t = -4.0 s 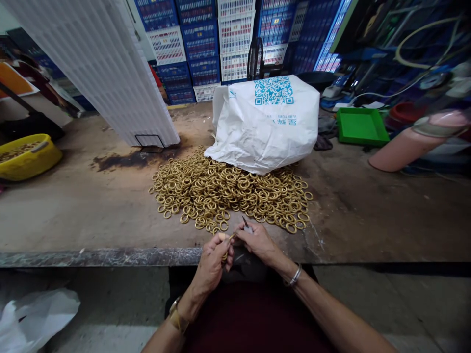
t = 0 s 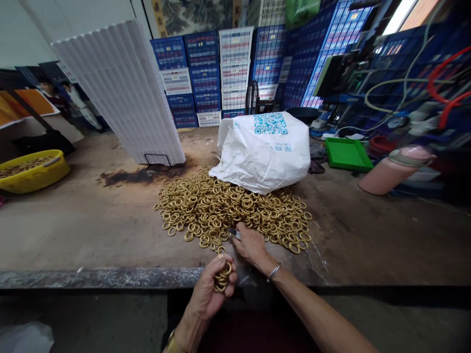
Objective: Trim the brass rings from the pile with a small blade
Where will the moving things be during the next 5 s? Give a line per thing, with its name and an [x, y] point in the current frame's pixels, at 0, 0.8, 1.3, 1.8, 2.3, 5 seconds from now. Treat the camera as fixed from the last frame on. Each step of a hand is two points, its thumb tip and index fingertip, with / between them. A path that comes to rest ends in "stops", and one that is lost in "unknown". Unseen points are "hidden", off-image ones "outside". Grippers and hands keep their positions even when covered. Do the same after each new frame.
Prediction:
small trimming blade: [235, 233] [245, 252] [244, 247] [238, 261] [239, 261] [246, 256]
handful of brass rings: [222, 277] [221, 266] [227, 274] [224, 269] [223, 270] hidden
large pile of brass rings: [232, 210] [232, 210] [232, 210] [232, 210] [232, 210] [243, 217]
left hand: [225, 260]/[229, 260] [230, 255]/[231, 265] [232, 257]/[232, 266] [231, 257]/[231, 267] [231, 258]/[231, 270] [187, 194]/[184, 189]
right hand: [235, 235]/[238, 232] [234, 251]/[236, 256] [234, 250]/[235, 256] [241, 266]/[237, 270] [240, 266]/[238, 273] [248, 254]/[242, 248]

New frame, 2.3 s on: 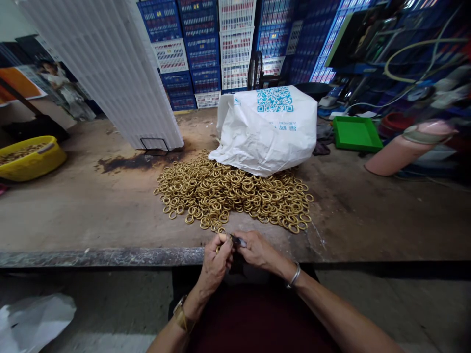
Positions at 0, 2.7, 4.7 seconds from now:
large pile of brass rings: [231, 193] [242, 199] [238, 205]
left hand: [231, 239]/[231, 250] [186, 179]/[183, 174] [201, 164]/[201, 160]
right hand: [240, 246]/[238, 252] [248, 234]/[242, 229] unknown

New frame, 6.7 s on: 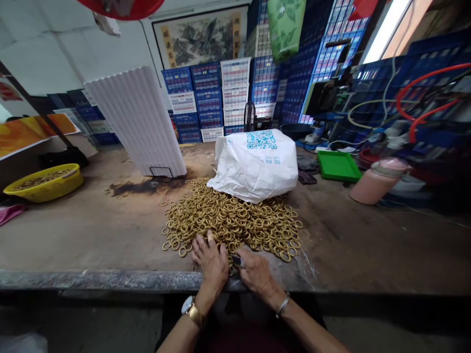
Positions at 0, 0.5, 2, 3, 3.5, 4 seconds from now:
small trimming blade: [238, 262] [258, 254] [248, 269] [248, 253] [253, 259] [250, 262]
handful of brass rings: hidden hidden [237, 264] [236, 285] [237, 265] [235, 274]
left hand: [219, 244]/[208, 232] [216, 246]/[209, 235] [237, 263]/[239, 272] [236, 277]/[241, 275] [234, 264]/[238, 269] [235, 268]/[238, 281]
right hand: [245, 263]/[236, 259] [251, 252]/[248, 251] [246, 271]/[242, 274] [252, 257]/[248, 253] [241, 260]/[243, 263] [237, 263]/[241, 270]

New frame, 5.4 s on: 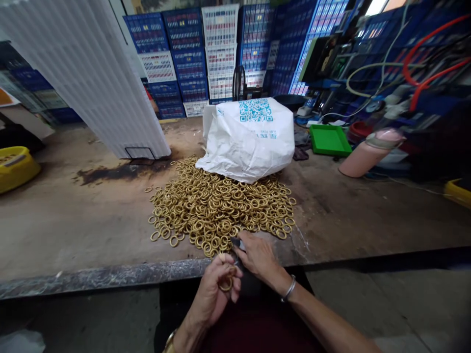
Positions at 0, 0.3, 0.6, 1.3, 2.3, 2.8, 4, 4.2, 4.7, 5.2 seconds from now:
small trimming blade: [238, 244] [241, 242] [245, 252] [245, 248] [247, 238] [241, 228] [248, 239] [248, 239] [241, 255] [239, 258]
handful of brass rings: [226, 280] [226, 277] [230, 263] [229, 271] [228, 280] [224, 277] [230, 265] [227, 272] [226, 267] [226, 267]
left hand: [230, 263]/[233, 263] [228, 254]/[229, 265] [233, 255]/[235, 260] [231, 257]/[233, 266] [230, 261]/[232, 271] [226, 259]/[229, 264] [233, 251]/[234, 261] [231, 252]/[233, 261] [227, 250]/[227, 258] [229, 254]/[227, 261]
right hand: [236, 247]/[238, 243] [243, 244]/[240, 242] [235, 252]/[236, 255] [233, 248]/[235, 255] [246, 241]/[243, 235] [240, 229]/[240, 230] [233, 244]/[237, 248] [233, 243]/[237, 248] [238, 258]/[236, 264] [241, 263]/[235, 267]

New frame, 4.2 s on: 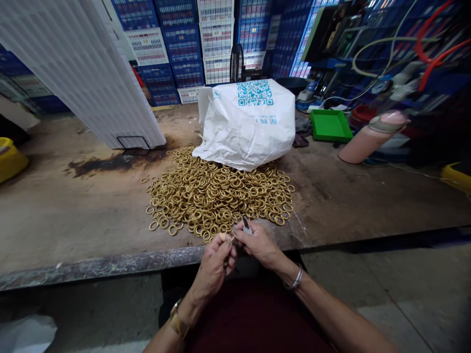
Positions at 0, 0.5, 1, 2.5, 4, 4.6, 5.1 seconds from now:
small trimming blade: [247, 227] [240, 242] [238, 245] [236, 216] [244, 216] [237, 228] [236, 231]
handful of brass rings: [227, 258] [225, 254] [225, 254] [222, 247] [223, 233] stops
left hand: [231, 240]/[232, 248] [227, 238]/[226, 245] [228, 241]/[226, 248] [225, 231]/[225, 230] [230, 223]/[228, 226] stops
right hand: [232, 230]/[236, 235] [237, 244]/[235, 251] [240, 249]/[235, 253] [232, 216]/[231, 213] [234, 218]/[235, 222] [235, 230]/[233, 233] [239, 232]/[235, 235]

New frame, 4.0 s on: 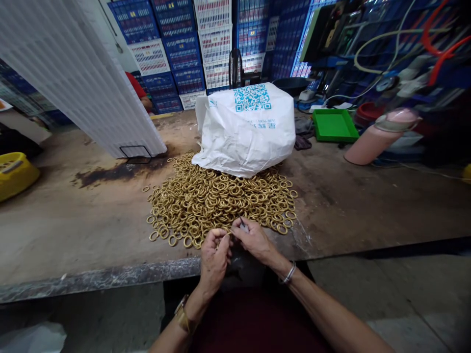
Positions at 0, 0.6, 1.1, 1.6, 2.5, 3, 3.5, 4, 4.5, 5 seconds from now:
small trimming blade: [244, 226] [236, 238] [236, 242] [243, 228] [240, 235] [242, 232] [235, 246] [225, 255] [232, 249] [236, 240]
handful of brass rings: [222, 244] [220, 244] [220, 245] [221, 247] [219, 258] [213, 304] hidden hidden hidden hidden
single brass ring: hidden hidden hidden hidden hidden hidden hidden [212, 258] [216, 252] [218, 244]
left hand: [228, 234]/[227, 236] [228, 235]/[225, 237] [226, 237]/[225, 240] [229, 242]/[226, 245] [220, 238]/[222, 242] [221, 287]/[216, 294] [230, 279]/[233, 276] [212, 272]/[214, 266] [217, 256]/[220, 249] [216, 244]/[216, 244]
right hand: [233, 228]/[234, 232] [235, 240]/[232, 244] [238, 243]/[235, 246] [241, 232]/[239, 235] [227, 236]/[227, 240] [236, 233]/[235, 232] [231, 246]/[228, 242] [229, 256]/[221, 250] [236, 251]/[226, 243] [223, 242]/[223, 242]

